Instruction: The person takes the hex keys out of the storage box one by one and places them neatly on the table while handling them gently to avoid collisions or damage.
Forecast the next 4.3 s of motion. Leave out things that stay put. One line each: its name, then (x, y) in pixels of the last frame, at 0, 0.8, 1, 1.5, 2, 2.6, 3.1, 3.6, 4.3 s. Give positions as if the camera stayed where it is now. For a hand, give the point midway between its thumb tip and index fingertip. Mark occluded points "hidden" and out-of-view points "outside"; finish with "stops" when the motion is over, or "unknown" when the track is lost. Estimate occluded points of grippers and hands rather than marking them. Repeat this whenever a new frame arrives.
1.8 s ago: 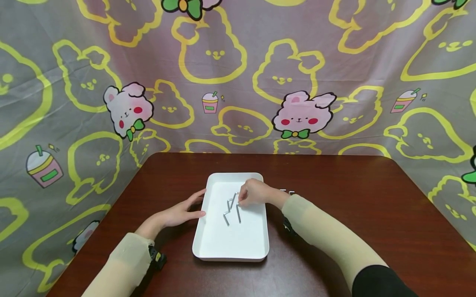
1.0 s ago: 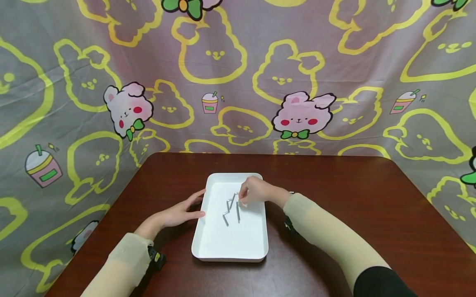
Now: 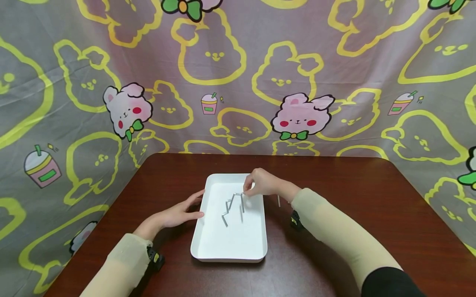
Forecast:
medium silver hex key: (242, 203) (256, 191) (259, 189) (272, 188) (286, 186) (297, 185) (299, 190) (298, 197) (296, 198)
right hand: (245, 195) (259, 184) (263, 183) (276, 182) (290, 180) (302, 179) (303, 184) (302, 191) (300, 193)

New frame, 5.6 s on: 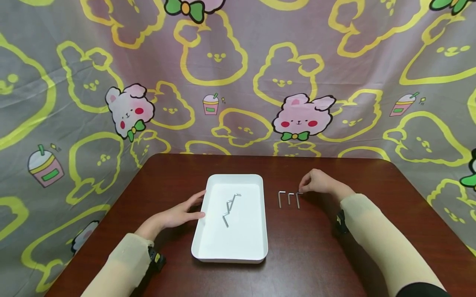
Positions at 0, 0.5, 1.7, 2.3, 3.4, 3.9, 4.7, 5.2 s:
right hand: (300, 191) (295, 184) (260, 178) (241, 190) (235, 199) (237, 200) stops

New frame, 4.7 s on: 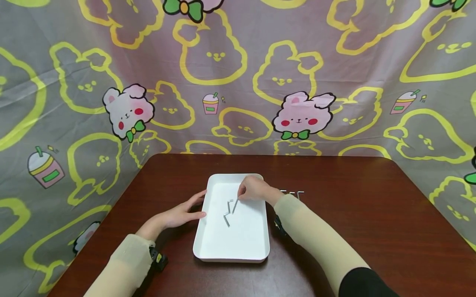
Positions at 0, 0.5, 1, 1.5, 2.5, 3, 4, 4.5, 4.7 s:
long silver hex key: (236, 205) (238, 206) (239, 204) (241, 199) (264, 192) (280, 190) (310, 195) stops
right hand: (239, 200) (240, 200) (240, 198) (243, 193) (267, 186) (283, 183) (313, 190) (312, 193) (310, 192)

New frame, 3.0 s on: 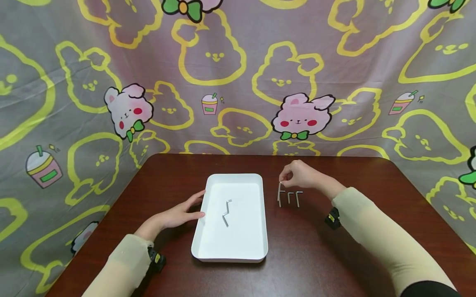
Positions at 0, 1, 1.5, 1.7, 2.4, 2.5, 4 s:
long silver hex key: (279, 191) (308, 196) stops
right hand: (282, 184) (311, 190) (310, 193) (308, 193) (306, 192) (306, 192) (286, 177)

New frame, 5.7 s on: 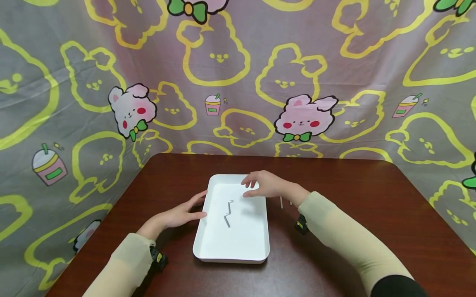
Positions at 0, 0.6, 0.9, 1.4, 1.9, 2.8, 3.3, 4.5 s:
short silver hex key: (230, 206) (230, 206) (230, 206) (230, 206) (230, 209) (233, 213) (233, 213) (247, 200)
right hand: (242, 192) (235, 197) (234, 200) (233, 204) (231, 207) (232, 209) (233, 208) (247, 196)

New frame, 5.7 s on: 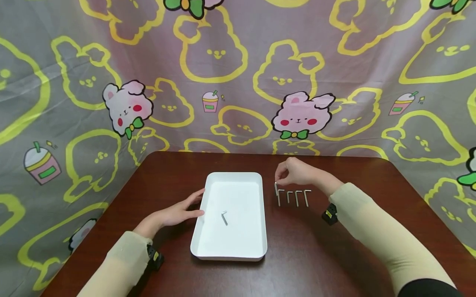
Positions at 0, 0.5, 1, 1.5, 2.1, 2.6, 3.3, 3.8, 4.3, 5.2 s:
short silver hex key: (276, 188) (293, 187) (308, 186) (318, 186) (319, 191) (318, 196) (315, 197) stops
right hand: (277, 184) (294, 183) (310, 183) (320, 183) (321, 188) (320, 193) (315, 193) (316, 192) (312, 182) (287, 175)

